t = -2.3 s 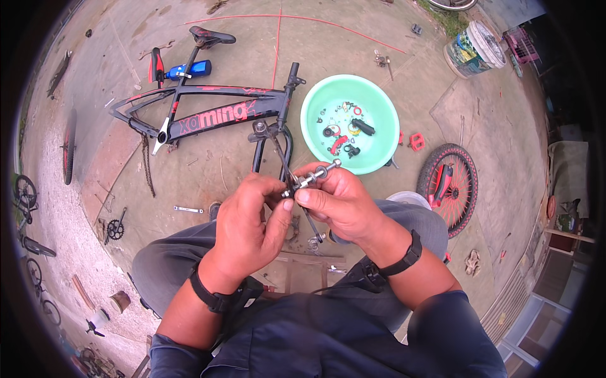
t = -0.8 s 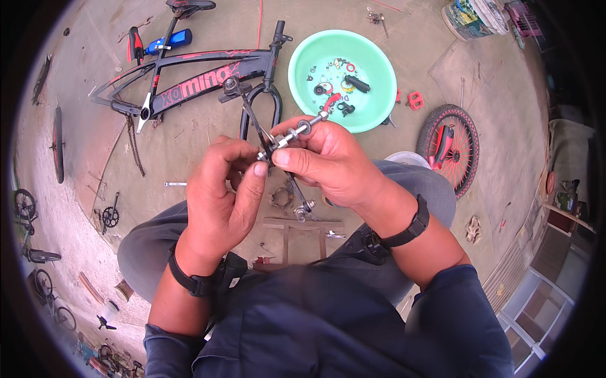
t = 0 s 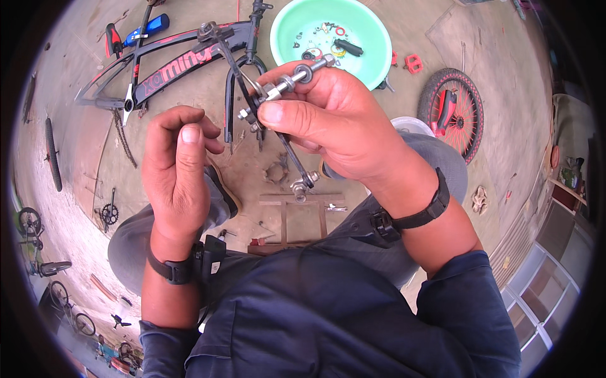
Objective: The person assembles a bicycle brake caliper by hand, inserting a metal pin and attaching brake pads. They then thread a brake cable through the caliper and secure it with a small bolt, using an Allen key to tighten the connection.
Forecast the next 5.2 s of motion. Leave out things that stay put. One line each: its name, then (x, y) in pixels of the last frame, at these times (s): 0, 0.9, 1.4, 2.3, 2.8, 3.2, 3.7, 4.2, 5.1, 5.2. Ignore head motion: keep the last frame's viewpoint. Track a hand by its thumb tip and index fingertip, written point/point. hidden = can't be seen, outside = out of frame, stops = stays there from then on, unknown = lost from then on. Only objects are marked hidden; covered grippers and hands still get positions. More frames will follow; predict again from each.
black brake caliper with silver bolt: (260, 102) (465, 83) (467, 83) (417, 32) (384, 18) (368, 14) stops
rusty brake caliper: (276, 173) (276, 173) (276, 170) (266, 125) (247, 103) (246, 107) (252, 117) (255, 120) (242, 112) (240, 109)
left hand: (193, 128)/(198, 115) (285, 183)/(285, 189) (282, 183)/(286, 189) (249, 151)/(254, 166) (231, 152)/(235, 164) (234, 166)/(233, 176) (243, 181)/(242, 200) (245, 186)/(245, 204) (231, 170)/(235, 185) (230, 166)/(236, 182)
right hand: (264, 110)/(248, 90) (486, 75)/(469, 64) (487, 74)/(475, 67) (434, 31)/(414, 28) (398, 18)/(380, 11) (382, 16)/(366, 12) (381, 15)/(371, 21) (378, 13)/(369, 22) (378, 17)/(366, 25) (377, 17)/(364, 25)

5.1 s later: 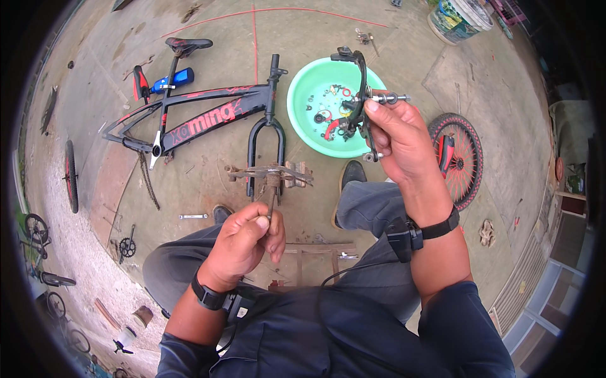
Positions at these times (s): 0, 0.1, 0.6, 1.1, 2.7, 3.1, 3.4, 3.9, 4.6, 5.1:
black brake caliper with silver bolt: (362, 100) (362, 99) (362, 100) (365, 100) (362, 100) (362, 101) (352, 106) (346, 111) stops
rusty brake caliper: (275, 176) (273, 174) (265, 170) (254, 168) (266, 194) (265, 200) (265, 205) stops
left hand: (266, 220)/(269, 231) (265, 217)/(269, 229) (262, 210)/(267, 219) (266, 196)/(276, 200) (244, 197)/(250, 194) (233, 189)/(246, 187) stops
right hand: (372, 102)/(364, 108) (371, 102)/(363, 109) (372, 103)/(364, 107) (374, 100)/(365, 99) (373, 100)/(363, 101) (372, 100)/(361, 99) (362, 108)/(356, 109) (355, 112)/(348, 110) (354, 114)/(348, 114) (354, 114)/(344, 111)

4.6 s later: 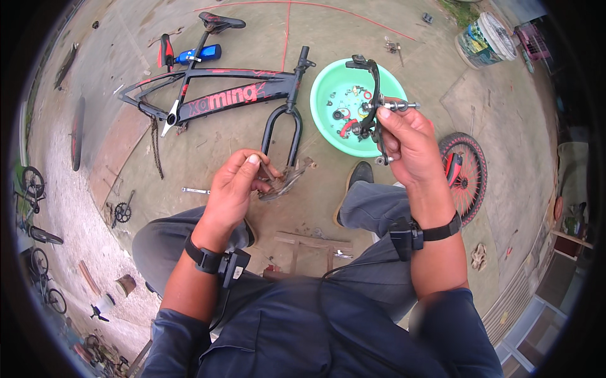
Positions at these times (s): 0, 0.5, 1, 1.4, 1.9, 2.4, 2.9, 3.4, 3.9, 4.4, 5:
rusty brake caliper: (281, 183) (285, 184) (285, 184) (283, 185) (284, 185) (285, 185) (288, 187) (293, 190) (297, 187) (287, 193) (289, 193)
left hand: (254, 157)/(266, 161) (254, 158)/(268, 162) (255, 158)/(268, 163) (257, 159)/(270, 163) (265, 161)/(274, 166) (264, 160)/(274, 166) (263, 160)/(275, 165) (274, 170)/(283, 176) (266, 161)/(279, 168) (249, 163)/(265, 170) (251, 164)/(265, 172)

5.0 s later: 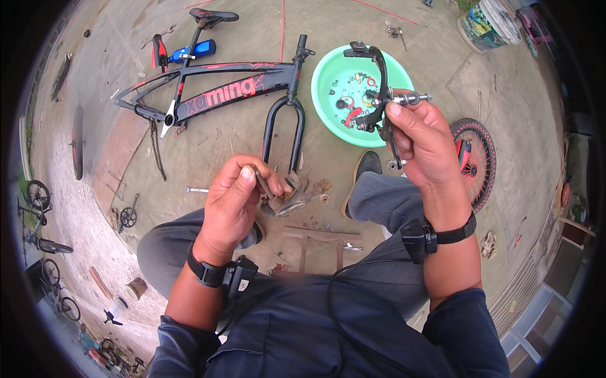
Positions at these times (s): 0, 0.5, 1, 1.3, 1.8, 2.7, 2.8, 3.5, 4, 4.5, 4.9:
black brake caliper with silver bolt: (383, 101) (382, 102) (379, 102) (370, 107) (374, 117) (318, 147) stops
rusty brake caliper: (292, 197) (277, 238) (277, 233) (304, 207) (317, 228) (306, 221) stops
left hand: (249, 168)/(265, 174) (231, 189)/(253, 198) (241, 181)/(260, 191) (295, 186)/(297, 194) (308, 217)/(303, 218) (306, 164)/(302, 153) (306, 164)/(299, 154) (310, 166)/(301, 150) stops
right hand: (394, 102)/(387, 104) (392, 104)/(382, 103) (389, 103)/(377, 102) (381, 114)/(369, 104) (385, 121)/(370, 113) (326, 150)/(314, 145) (324, 150)/(312, 144) (323, 153)/(314, 142) (326, 149)/(315, 143) stops

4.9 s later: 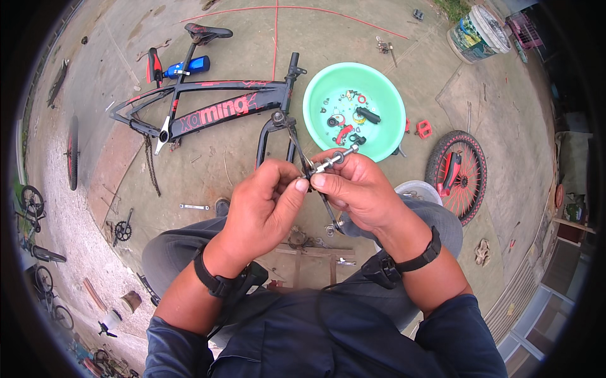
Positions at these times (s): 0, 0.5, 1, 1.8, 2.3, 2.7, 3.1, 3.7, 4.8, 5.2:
black brake caliper with silver bolt: (310, 171) (312, 170) (318, 168) (317, 168) (315, 167) (313, 169) (313, 168) (312, 169) (326, 159) (325, 161)
left hand: (303, 187)/(294, 178) (305, 186)/(295, 181) (310, 187)/(300, 175) (312, 183)/(300, 179) (310, 183)/(299, 172) (303, 173)/(302, 179) (299, 169)/(301, 173) (294, 170)/(295, 170) (225, 204)/(225, 198) (224, 202)/(224, 197)

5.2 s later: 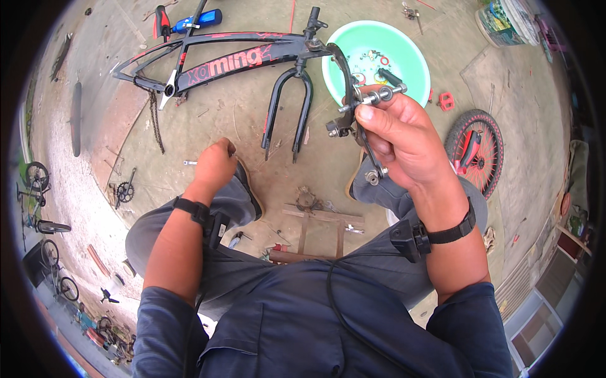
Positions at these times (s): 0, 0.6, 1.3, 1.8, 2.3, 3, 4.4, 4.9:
black brake caliper with silver bolt: (353, 106) (352, 106) (330, 117) (329, 119) (331, 118) (333, 116) (330, 125) (336, 125)
left hand: (231, 157)/(230, 152) (242, 151)/(240, 145) (336, 148)/(328, 124) (329, 143)/(321, 131) (324, 141)/(319, 127) (303, 126)/(299, 114) (331, 146)/(328, 131) (335, 146)/(334, 129)
right hand: (365, 109)/(350, 101) (363, 107)/(348, 97) (344, 116)/(332, 114) (346, 118)/(332, 115) (348, 118)/(332, 118) (356, 115)/(344, 108) (336, 131)/(322, 118) (342, 132)/(323, 124)

